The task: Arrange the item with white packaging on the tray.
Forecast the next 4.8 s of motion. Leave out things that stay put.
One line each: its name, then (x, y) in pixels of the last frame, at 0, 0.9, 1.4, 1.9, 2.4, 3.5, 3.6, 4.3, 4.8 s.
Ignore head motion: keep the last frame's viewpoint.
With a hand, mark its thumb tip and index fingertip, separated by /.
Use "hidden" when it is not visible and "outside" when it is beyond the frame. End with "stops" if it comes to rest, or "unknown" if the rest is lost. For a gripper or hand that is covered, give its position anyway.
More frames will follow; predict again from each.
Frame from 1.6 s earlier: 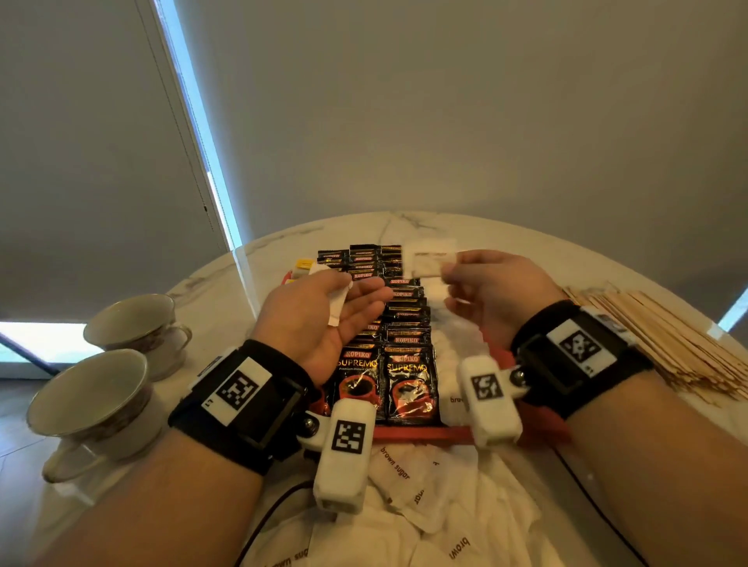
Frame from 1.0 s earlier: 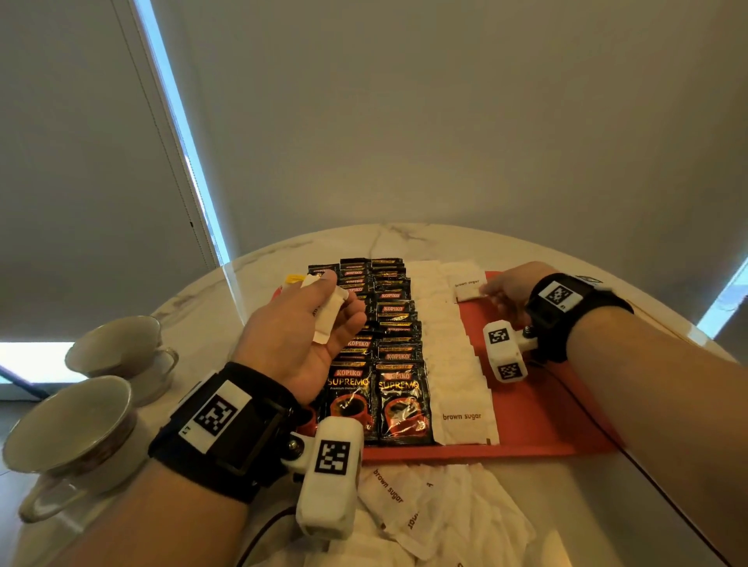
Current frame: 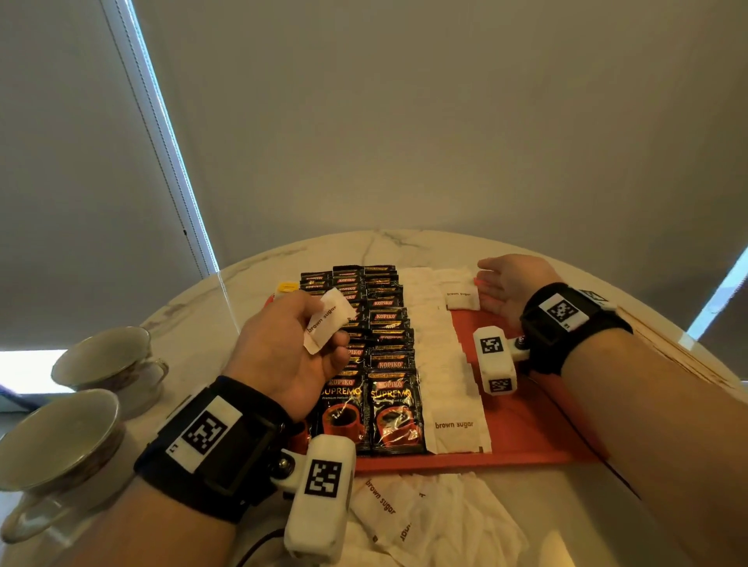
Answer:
white brown sugar packet: (328, 320) (362, 301) (470, 298) (463, 305) (466, 310) (466, 310) (466, 310) (466, 310) hidden
bunch of white brown sugar packets: (407, 521) (407, 521) (407, 521) (407, 521) (407, 521) outside outside (309, 505) (312, 414)
left hand: (326, 307)/(339, 300) (350, 310)/(348, 280) (342, 309)/(337, 283) (343, 313)/(339, 289) (343, 313)/(337, 290) outside/(313, 548) outside/(323, 532) outside/(289, 501) (294, 467)/(325, 391)
right hand: (488, 270)/(476, 265) (387, 284)/(383, 289) (488, 300)/(487, 304) (479, 306)/(480, 310) (488, 271)/(484, 273) outside/(374, 520) outside/(377, 514) (368, 525)/(363, 487) (336, 436)/(322, 406)

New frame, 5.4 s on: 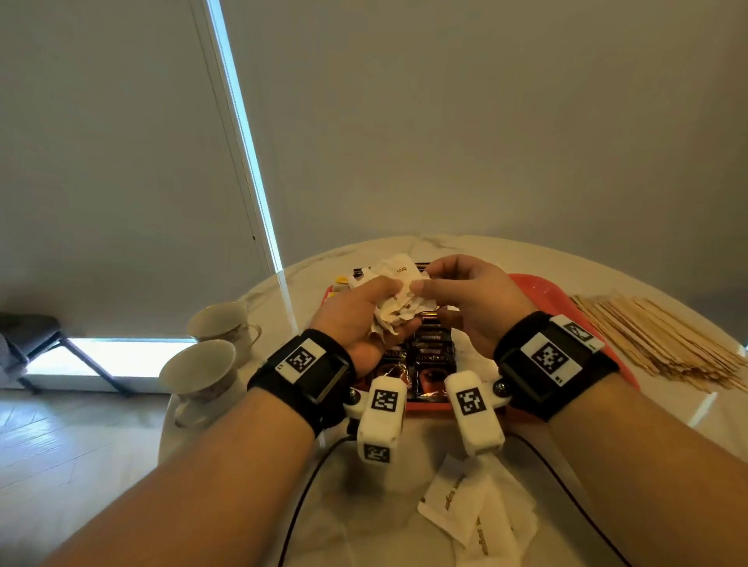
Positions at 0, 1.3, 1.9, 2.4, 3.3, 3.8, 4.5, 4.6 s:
bunch of white brown sugar packets: (394, 292) (374, 293) (395, 298) (389, 297) (375, 290) stops
white brown sugar packet: hidden (424, 277) (432, 289) (431, 305) (502, 299) stops
left hand: (402, 289)/(400, 287) (384, 277)/(377, 278) (413, 295)/(413, 282) (411, 302)/(408, 282) (392, 287)/(380, 273) stops
right hand: (411, 288)/(423, 272) (445, 274)/(450, 267) (421, 292)/(429, 275) (432, 283)/(437, 295) (515, 302)/(517, 304) (506, 296)/(501, 300) (525, 272)/(516, 273) (522, 265)/(515, 267)

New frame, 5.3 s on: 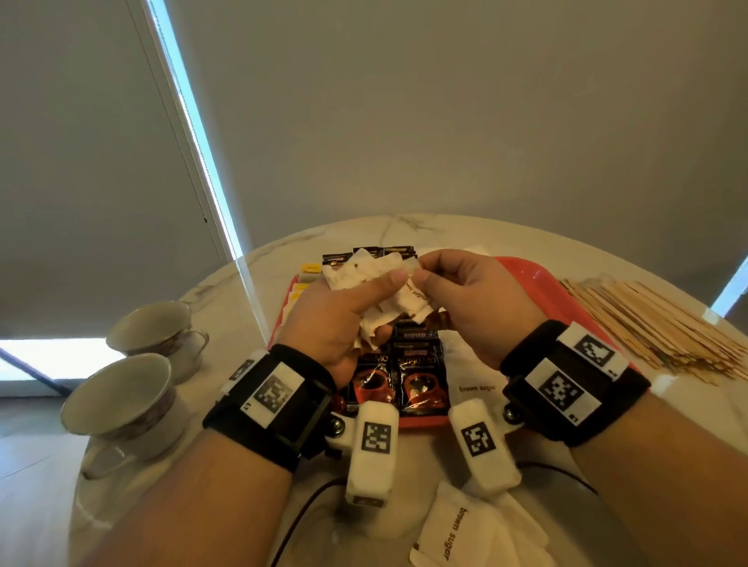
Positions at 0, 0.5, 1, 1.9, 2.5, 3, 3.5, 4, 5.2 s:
white brown sugar packet: (409, 290) (402, 278) (493, 283) (486, 299) hidden hidden hidden hidden hidden
white brown sugar packet: hidden hidden hidden hidden (405, 280) (409, 284) (403, 291) (408, 284) (496, 300)
left hand: (401, 272)/(397, 269) (387, 279)/(376, 267) (378, 282)/(366, 268) (376, 280)/(365, 268) (390, 287)/(389, 273) (362, 256)/(365, 267) (372, 271)/(371, 269) (374, 260)/(379, 263) (380, 287)/(371, 267)
right hand: (418, 272)/(405, 274) (418, 280)/(424, 280) (513, 289)/(507, 287) (496, 285)/(492, 290) (410, 277)/(416, 280) (421, 270)/(414, 265) (409, 297)/(410, 274) (421, 283)/(416, 273) (510, 307)/(514, 308)

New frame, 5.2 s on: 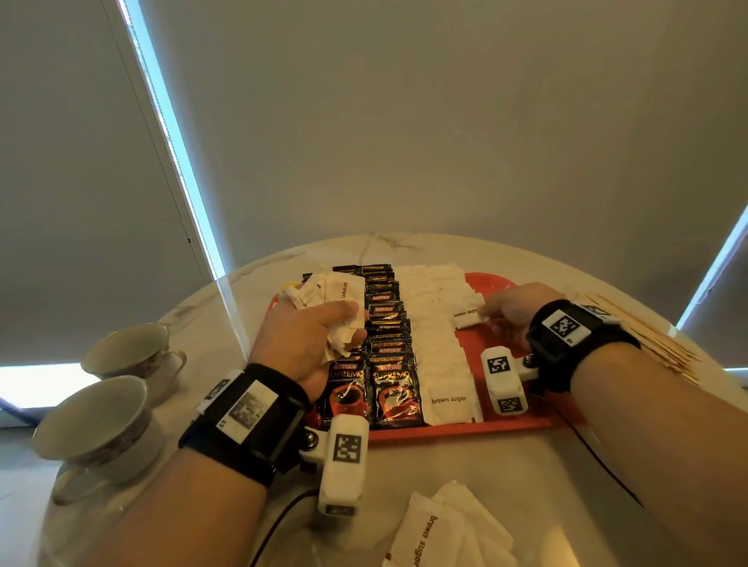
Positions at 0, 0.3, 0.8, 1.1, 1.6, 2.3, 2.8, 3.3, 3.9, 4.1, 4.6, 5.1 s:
bunch of white brown sugar packets: (331, 304) (333, 304) (338, 307) (347, 309) (339, 309) (343, 315) (338, 315) (338, 315) (359, 342) (356, 339) (349, 324) (341, 322)
white brown sugar packet: hidden hidden hidden (375, 295) (375, 300) (444, 274) (470, 322) (471, 325) hidden hidden hidden hidden
white brown sugar packet: hidden hidden hidden hidden hidden hidden hidden hidden (376, 305) (395, 289) (378, 305) (385, 303)
left hand: (355, 304)/(346, 286) (357, 306)/(351, 289) (352, 290)/(349, 285) (366, 287)/(364, 284) (362, 285)/(360, 280) (365, 297)/(362, 296) (362, 300)/(358, 298) (358, 298)/(356, 293) (377, 332)/(387, 312) (369, 328)/(380, 305) (389, 322)/(375, 305) (366, 293)/(364, 294)
right hand: (481, 321)/(485, 321) (482, 314)/(484, 317) (456, 285)/(457, 291) (379, 300)/(385, 302) (379, 306)/(383, 303) (455, 278)/(461, 268) (485, 324)/(487, 328) (476, 307)/(480, 314) (381, 303)/(380, 308) (413, 274)/(406, 280) (394, 292)/(396, 293) (403, 308)/(401, 307)

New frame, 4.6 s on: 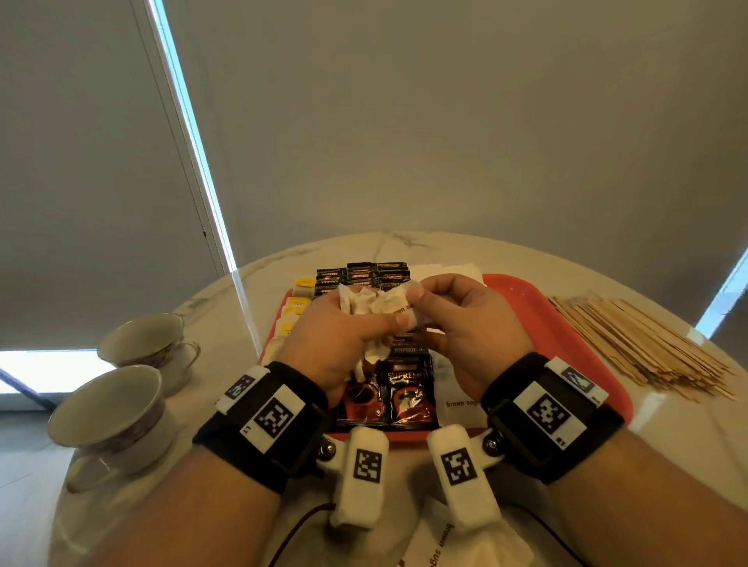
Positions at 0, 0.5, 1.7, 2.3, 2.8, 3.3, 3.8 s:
bunch of white brown sugar packets: (365, 321) (357, 318) (351, 316) (350, 320) (359, 334) (372, 337) (360, 323)
white brown sugar packet: (395, 303) (403, 301) (487, 336) (491, 332) hidden hidden hidden
white brown sugar packet: hidden hidden hidden hidden (364, 326) (416, 287) (404, 303)
left hand: (406, 321)/(391, 303) (384, 290)/(381, 291) (372, 288)/(370, 290) (371, 288)/(369, 290) (375, 293)/(391, 307) (389, 320)/(399, 318) (401, 312)/(403, 301)
right hand: (412, 290)/(414, 292) (421, 307)/(419, 306) (491, 320)/(490, 330) (501, 277)/(494, 286) (402, 284)/(398, 288) (430, 276)/(426, 281) (420, 284)/(422, 285)

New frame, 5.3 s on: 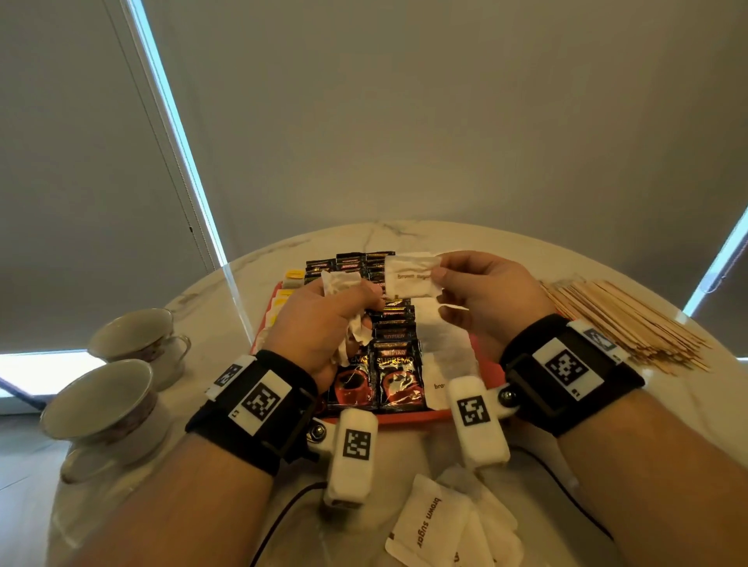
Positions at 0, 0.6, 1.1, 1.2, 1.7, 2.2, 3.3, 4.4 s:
bunch of white brown sugar packets: (348, 306) (337, 307) (338, 308) (338, 308) (338, 309) (350, 324) (353, 312) (343, 307)
white brown sugar packet: (413, 275) (485, 324) (486, 330) (486, 330) hidden hidden hidden hidden
left hand: (379, 286)/(376, 286) (362, 278)/(362, 280) (363, 278)/(361, 280) (363, 277)/(361, 280) (363, 279)/(357, 281) (354, 287)/(371, 298) (389, 295)/(388, 301) (378, 298)/(373, 287)
right hand: (434, 277)/(432, 270) (503, 326)/(505, 324) (507, 308)/(498, 300) (499, 303)/(490, 296) (476, 301)/(466, 304) (362, 299)/(370, 300) (401, 269)/(404, 273) (401, 294)/(401, 286)

